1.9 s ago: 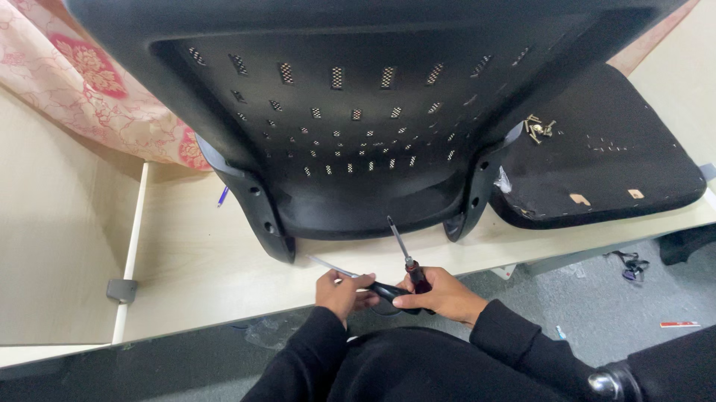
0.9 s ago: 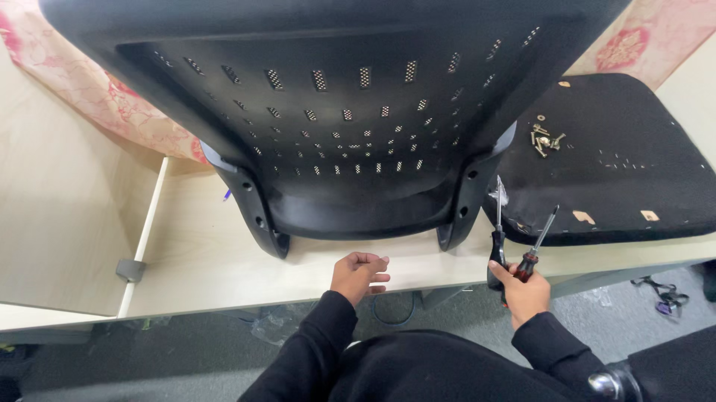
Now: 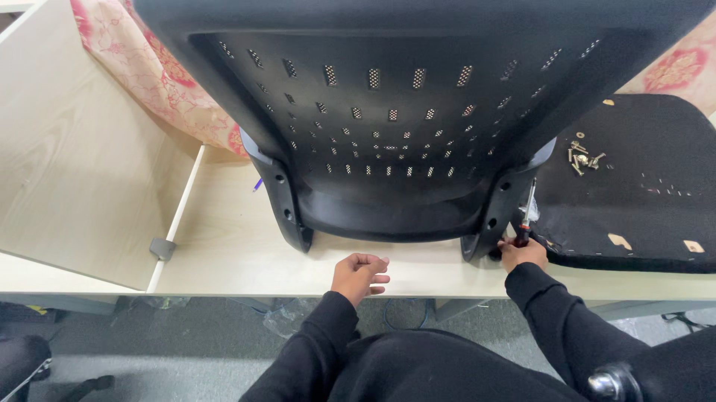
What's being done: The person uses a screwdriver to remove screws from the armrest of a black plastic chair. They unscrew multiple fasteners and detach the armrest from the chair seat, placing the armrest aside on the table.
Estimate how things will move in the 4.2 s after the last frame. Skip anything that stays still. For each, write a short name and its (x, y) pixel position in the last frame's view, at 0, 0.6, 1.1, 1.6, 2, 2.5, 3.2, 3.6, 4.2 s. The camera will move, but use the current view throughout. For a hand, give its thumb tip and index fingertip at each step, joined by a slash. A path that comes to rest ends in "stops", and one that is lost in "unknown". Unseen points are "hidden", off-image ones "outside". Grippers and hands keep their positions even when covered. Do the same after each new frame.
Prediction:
black plastic chair back with armrests: (392, 123) (392, 123) (392, 123) (400, 120) (405, 121) (408, 122) (421, 112) (421, 113) (397, 124)
red and black screwdriver: (525, 227) (533, 237) (524, 247) (521, 241) (532, 226) (529, 217) (544, 200) (483, 229) (309, 249)
left hand: (384, 260)/(378, 262) (386, 260)/(380, 261) (378, 256)/(370, 255) (331, 226)/(288, 225) (319, 211)/(280, 208) (313, 210)/(292, 204) (317, 192)/(311, 194) (297, 180)/(303, 177) (287, 179)/(297, 176)
right hand: (500, 242)/(507, 246) (505, 254)/(508, 256) (493, 261)/(495, 260) (485, 253)/(494, 256) (490, 234)/(504, 245) (488, 228)/(508, 248) (509, 209)/(519, 221) (459, 237)/(457, 244) (311, 247)/(299, 258)

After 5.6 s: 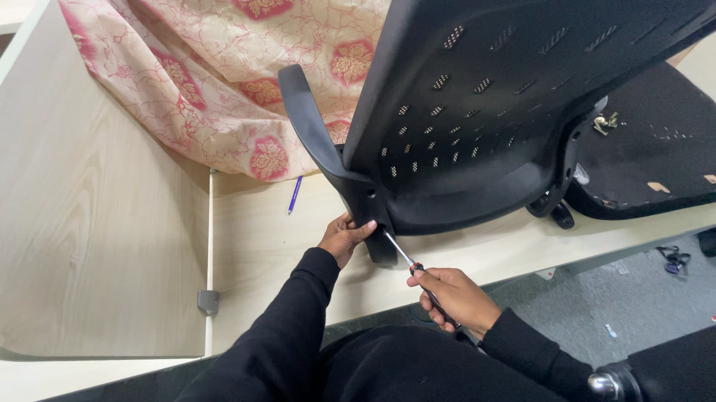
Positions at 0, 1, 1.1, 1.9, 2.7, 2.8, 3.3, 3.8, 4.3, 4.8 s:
red and black screwdriver: (417, 270) (408, 269) (408, 269) (407, 269) (407, 269) (407, 268) (408, 266) (410, 269) (524, 221) (585, 157)
left hand: (373, 226)/(372, 212) (373, 224)/(372, 210) (373, 225)/(372, 210) (372, 224)/(369, 211) (373, 214)/(371, 213) (374, 214)/(371, 213) (373, 211)/(369, 210) (378, 210)/(374, 214) (397, 216)/(352, 208) (399, 220)/(365, 205)
right hand: (419, 272)/(410, 287) (411, 266)/(396, 282) (413, 265)/(396, 282) (419, 272)/(397, 277) (412, 272)/(398, 273) (413, 272)/(399, 272) (412, 271)/(398, 273) (417, 278)/(405, 284) (499, 230)/(508, 231) (544, 159)/(559, 170)

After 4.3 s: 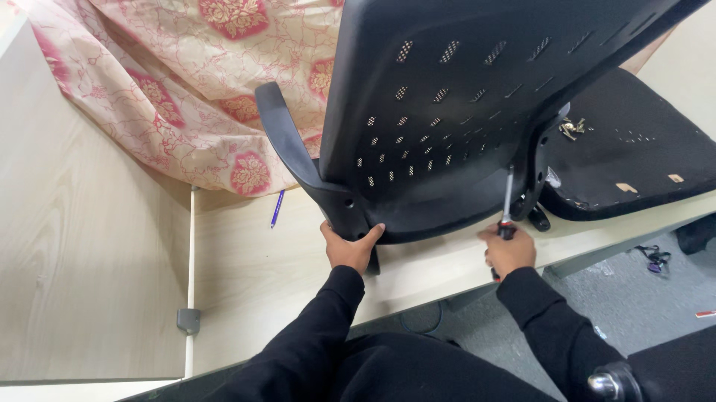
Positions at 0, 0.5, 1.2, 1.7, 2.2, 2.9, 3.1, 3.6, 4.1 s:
black plastic chair back with armrests: (453, 117) (452, 109) (467, 67) (448, 50) (448, 44) (470, 38) (473, 38) (488, 39) (473, 44)
red and black screwdriver: (506, 224) (560, 159) (588, 121) (586, 98) (591, 70) (464, 148) (483, 136) (476, 103) (444, 83)
left hand: (380, 226)/(336, 220) (382, 230)/(348, 216) (390, 193)/(369, 192) (377, 159)/(362, 175) (338, 151)/(346, 155) (347, 153)/(355, 161) (346, 155)/(353, 167) (358, 164)/(360, 174) (360, 169)/(351, 180)
right hand: (482, 235)/(490, 235) (522, 163)/(537, 172) (556, 129)/(582, 152) (566, 102)/(580, 120) (572, 95)/(586, 84) (484, 169)/(475, 140) (489, 144)/(506, 93) (464, 108)/(495, 5) (438, 86)/outside

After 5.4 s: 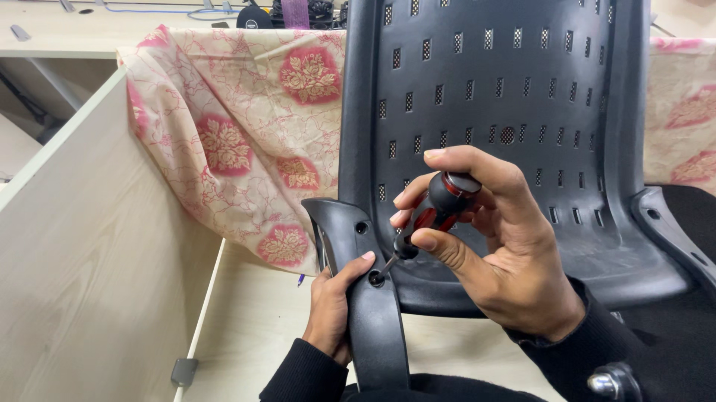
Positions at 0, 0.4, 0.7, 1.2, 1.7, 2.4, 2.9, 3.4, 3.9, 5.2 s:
black plastic chair back with armrests: (503, 145) (509, 149) (517, 140) (523, 146) (501, 145) (479, 152) (477, 152) (576, 107) (687, 116) outside
red and black screwdriver: (423, 223) (435, 233) (476, 231) (491, 230) (508, 202) (681, 217) (670, 207) outside outside outside
left hand: (369, 257)/(371, 261) (364, 262)/(374, 267) (370, 262)/(382, 272) (373, 260)/(383, 269) (363, 253)/(370, 262) (348, 251)/(353, 263) (353, 267)/(342, 285) (409, 248)/(395, 261) (543, 246)/(516, 253) (556, 219)/(552, 230)
right hand: (417, 248)/(433, 158) (429, 259)/(445, 167) (471, 247)/(473, 158) (479, 252)/(483, 158) (513, 198)/(531, 108) (642, 220)/(684, 236) (647, 207)/(626, 228) outside outside outside

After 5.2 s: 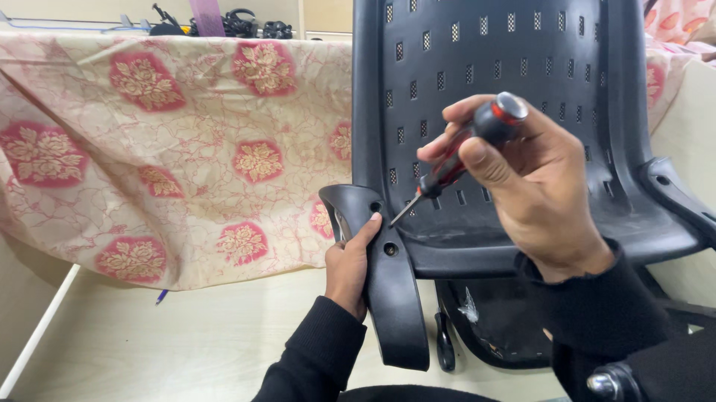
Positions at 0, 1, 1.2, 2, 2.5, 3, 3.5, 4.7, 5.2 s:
black plastic chair back with armrests: (498, 123) (504, 132) (507, 131) (504, 121) (501, 123) (500, 125) (501, 125) (513, 123) (505, 122)
red and black screwdriver: (450, 165) (441, 197) (438, 200) (429, 190) (430, 189) (412, 185) (424, 189) (409, 189) (402, 177)
left hand: (376, 219)/(382, 231) (382, 219)/(380, 235) (384, 220)/(387, 232) (383, 209)/(385, 219) (380, 204)/(385, 217) (380, 203)/(383, 215) (381, 203)/(385, 219) (388, 202)/(391, 217) (385, 201)/(388, 213)
right hand: (462, 148)/(446, 116) (444, 191)/(436, 145) (441, 199)/(457, 132) (415, 170)/(464, 148) (432, 163)/(464, 132) (411, 165)/(415, 126) (443, 152)/(441, 120) (428, 107)/(422, 154) (426, 103)/(389, 130)

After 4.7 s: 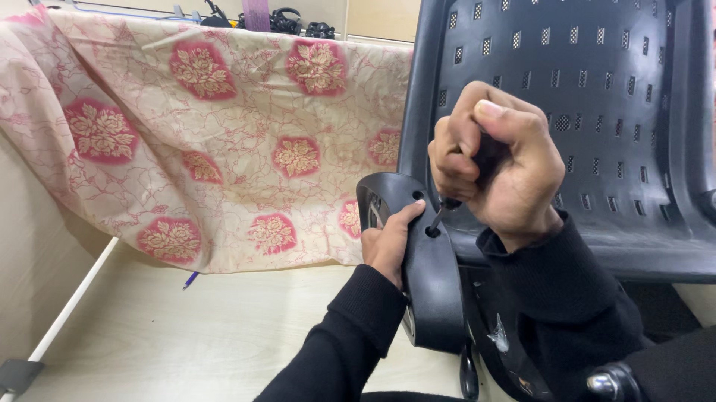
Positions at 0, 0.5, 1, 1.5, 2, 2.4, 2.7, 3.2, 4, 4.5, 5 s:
red and black screwdriver: (459, 188) (455, 173) (464, 189) (454, 173) (464, 176) (457, 166) (461, 175) (450, 168) (463, 179) (447, 169) (455, 174)
right hand: (490, 107)/(475, 154) (491, 101)/(447, 126) (505, 109)/(490, 168) (488, 97)/(458, 111) (502, 85)/(472, 127) (498, 84)/(463, 95) (502, 89)/(475, 130) (477, 83)/(445, 103) (489, 94)/(467, 133) (468, 112)/(453, 98) (485, 100)/(456, 122)

